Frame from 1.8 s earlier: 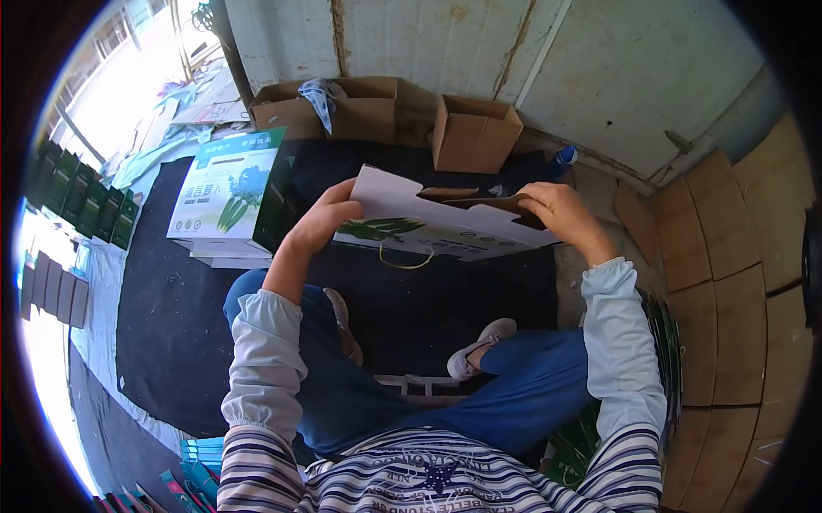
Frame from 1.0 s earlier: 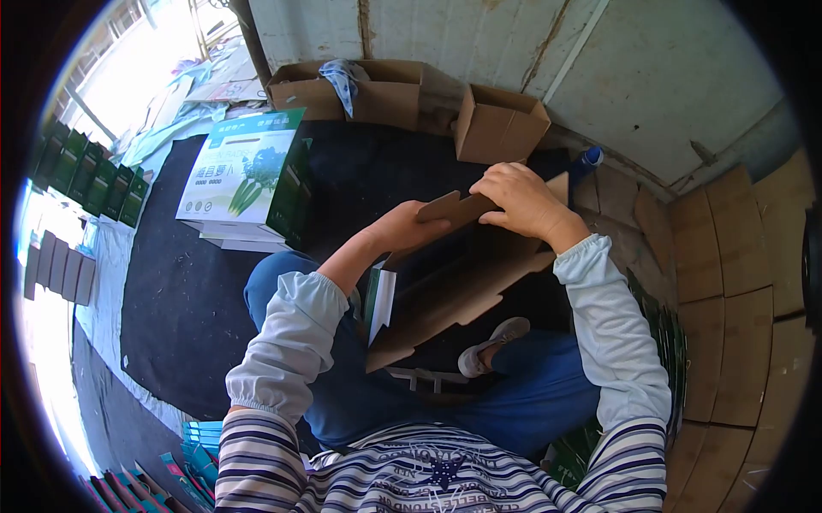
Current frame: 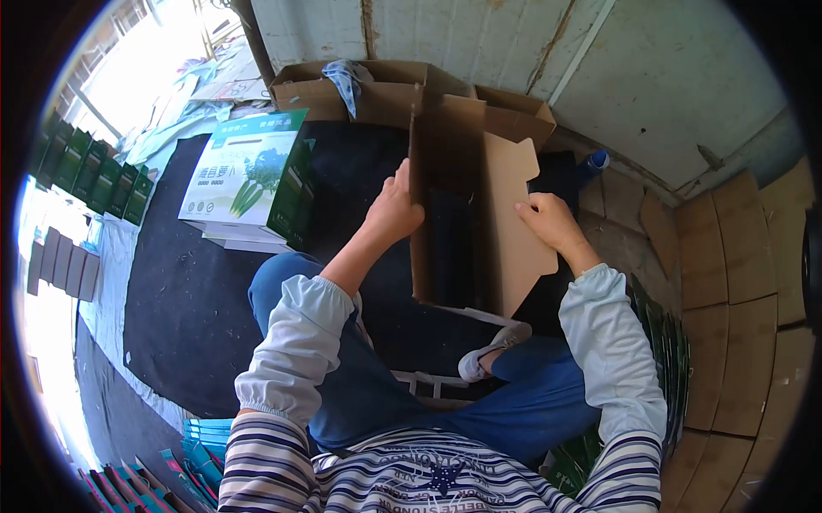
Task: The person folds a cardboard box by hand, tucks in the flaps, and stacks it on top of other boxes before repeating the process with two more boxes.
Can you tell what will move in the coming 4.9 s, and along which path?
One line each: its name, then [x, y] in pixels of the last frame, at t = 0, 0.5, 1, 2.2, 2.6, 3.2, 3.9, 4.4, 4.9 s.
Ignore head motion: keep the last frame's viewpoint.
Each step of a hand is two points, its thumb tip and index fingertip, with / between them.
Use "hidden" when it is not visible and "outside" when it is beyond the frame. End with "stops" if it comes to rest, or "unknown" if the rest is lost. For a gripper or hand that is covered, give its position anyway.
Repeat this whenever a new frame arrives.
green and white cardboard gift box: [470, 215] [457, 230] [456, 237] [494, 235] [481, 237] [482, 247] [476, 232] [476, 229] [482, 278]
left hand: [416, 205]/[416, 164] [435, 244]/[436, 201] [456, 238]/[436, 197] [477, 325]/[482, 283] [488, 337]/[499, 309] [459, 293]/[447, 288] [459, 275]/[451, 238] [452, 259]/[439, 226] [385, 236]/[399, 267]
right hand: [516, 206]/[523, 214] [496, 220]/[513, 208] [463, 326]/[461, 321] [518, 165]/[525, 139] [502, 198]/[503, 188] [542, 210]/[547, 228] [522, 253]/[521, 223] [531, 230]/[541, 210] [565, 215]/[552, 232]

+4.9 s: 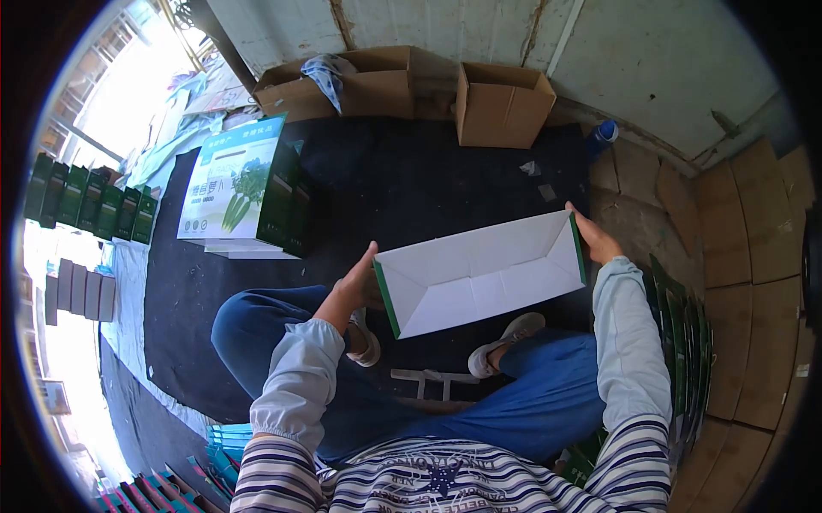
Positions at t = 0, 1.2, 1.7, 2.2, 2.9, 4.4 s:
green and white cardboard gift box: [480, 274] [463, 265] [463, 269] [465, 270] [466, 274] [457, 272]
left hand: [371, 238]/[392, 268] [383, 255]/[366, 231] [388, 256]/[371, 233] [394, 242]/[373, 230] [392, 258]/[373, 241] [378, 271]/[377, 262]
right hand: [569, 199]/[557, 217] [539, 260]/[547, 243] [531, 261]/[534, 246] [547, 250]/[552, 228] [536, 268]/[536, 236] [504, 271]/[501, 245]

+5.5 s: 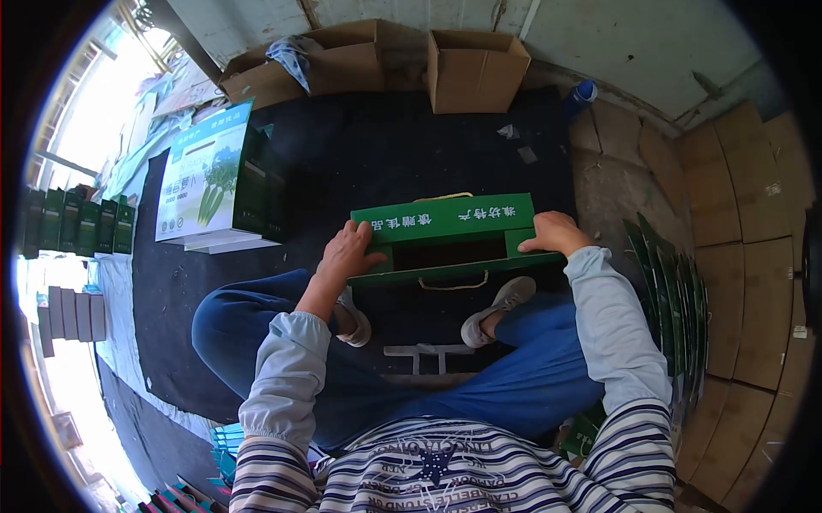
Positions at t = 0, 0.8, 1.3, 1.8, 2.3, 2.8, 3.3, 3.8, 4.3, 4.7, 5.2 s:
left hand: [381, 257]/[364, 238] [350, 259]/[345, 241] [368, 247]/[364, 224] [368, 248]/[373, 239] [370, 250]/[372, 240] [363, 252]/[369, 231] [390, 247]/[385, 206] [395, 239]/[398, 198] [379, 238]/[387, 201] [386, 246]/[392, 203] [393, 236]/[389, 198]
right hand: [526, 248]/[539, 236] [551, 266]/[556, 251] [540, 232]/[541, 205] [516, 237]/[501, 192] [506, 221]/[508, 186] [527, 236]/[524, 194] [514, 236]/[515, 191] [505, 233]/[505, 191] [506, 226]/[492, 195] [533, 235]/[520, 207] [528, 251]/[517, 205]

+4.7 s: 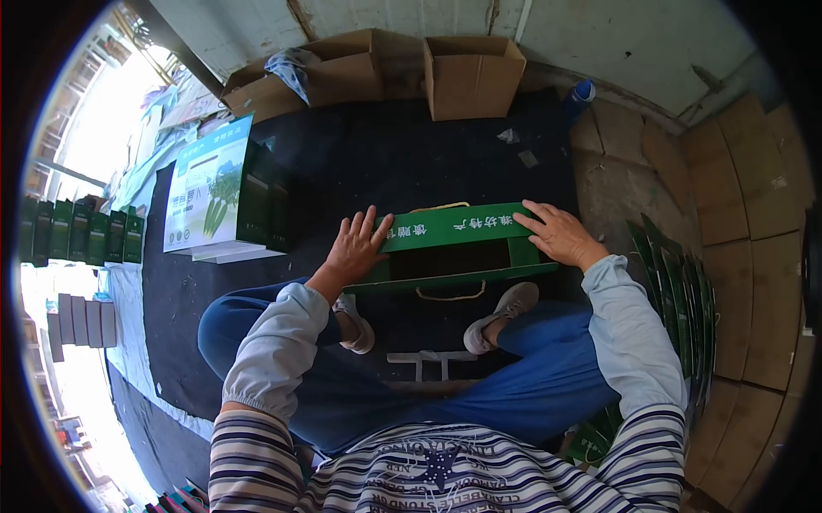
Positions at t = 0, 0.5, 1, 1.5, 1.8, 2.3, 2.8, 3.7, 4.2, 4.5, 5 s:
green and white cardboard gift box: [447, 248] [443, 246] [446, 253] [445, 254] [446, 250] [447, 239] [302, 142] [195, 173] [182, 170] [196, 167] [190, 178]
left hand: [384, 256]/[388, 214] [386, 247]/[382, 210] [427, 299]/[421, 247] [427, 300]/[420, 252] [431, 292]/[419, 241] [334, 247]/[356, 260] [180, 110]/[168, 119] [210, 199]/[194, 172] [201, 204]/[189, 178] [232, 182]/[217, 156] [312, 252]/[298, 235]
right hand: [530, 242]/[515, 213] [526, 257]/[513, 212] [525, 242]/[524, 225] [510, 259]/[519, 247] [507, 249]/[519, 239] [516, 276]/[516, 250] [378, 92]/[388, 122] [279, 178]/[286, 162] [678, 364]/[672, 346] [702, 378]/[707, 374] [712, 370]/[717, 371]

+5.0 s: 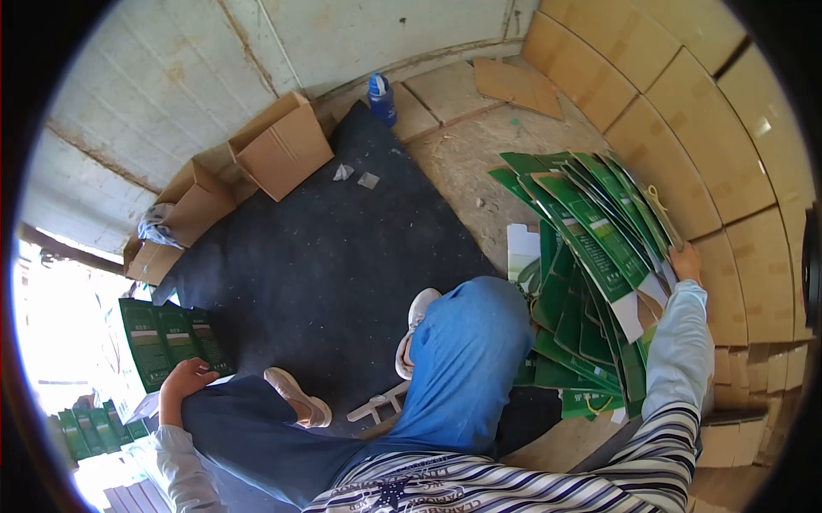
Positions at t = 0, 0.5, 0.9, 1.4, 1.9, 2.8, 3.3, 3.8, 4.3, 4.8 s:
green and white cardboard gift box: [652, 215] [652, 203] [628, 71] [260, 244] [262, 351] [253, 323] [233, 309] [224, 313] [259, 324] [258, 322]
left hand: [214, 376]/[205, 366] [213, 376]/[203, 366] [214, 362]/[204, 341] [280, 373]/[237, 330] [240, 344]/[236, 338] [229, 314]/[226, 306] [206, 337]/[205, 328] [177, 349]/[176, 340] [206, 344]/[205, 316] [217, 324]/[194, 305]
right hand: [676, 248]/[683, 244] [688, 229]/[689, 229] [764, 146]/[762, 135] [450, 128]/[444, 134] [378, 263]/[395, 257] [265, 295]/[281, 277] [262, 254]/[277, 242] [256, 248]/[280, 247] [276, 291]/[291, 289] [278, 289]/[294, 287]

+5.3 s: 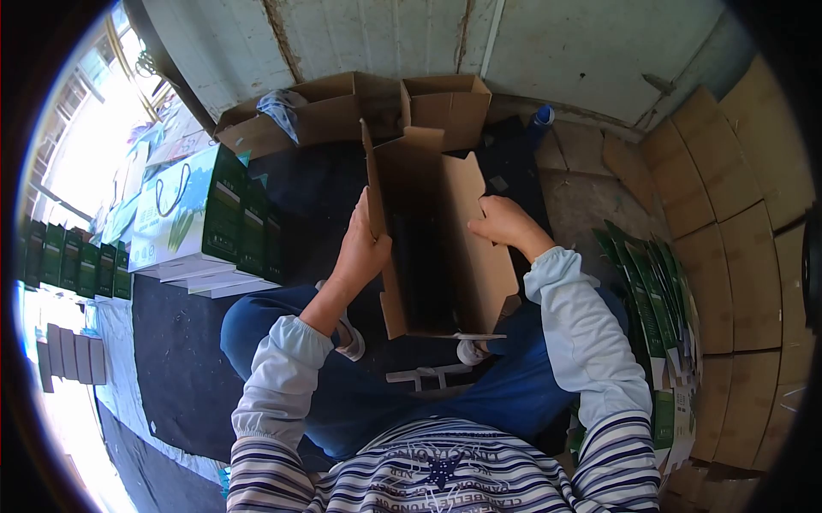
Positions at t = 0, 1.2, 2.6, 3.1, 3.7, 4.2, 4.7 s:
green and white cardboard gift box: [434, 233] [437, 230] [443, 237] stops
left hand: [380, 232]/[371, 186] [415, 239]/[409, 196] [421, 246]/[420, 201] [424, 253]/[423, 208] [444, 283]/[422, 240] [444, 296]/[422, 245] [461, 320]/[462, 282]
right hand: [472, 223]/[485, 220] [467, 171]/[466, 138] [463, 335]/[463, 321] [474, 368]/[451, 346] [458, 290]/[460, 275] [461, 122]/[464, 131] [444, 195]/[445, 148]

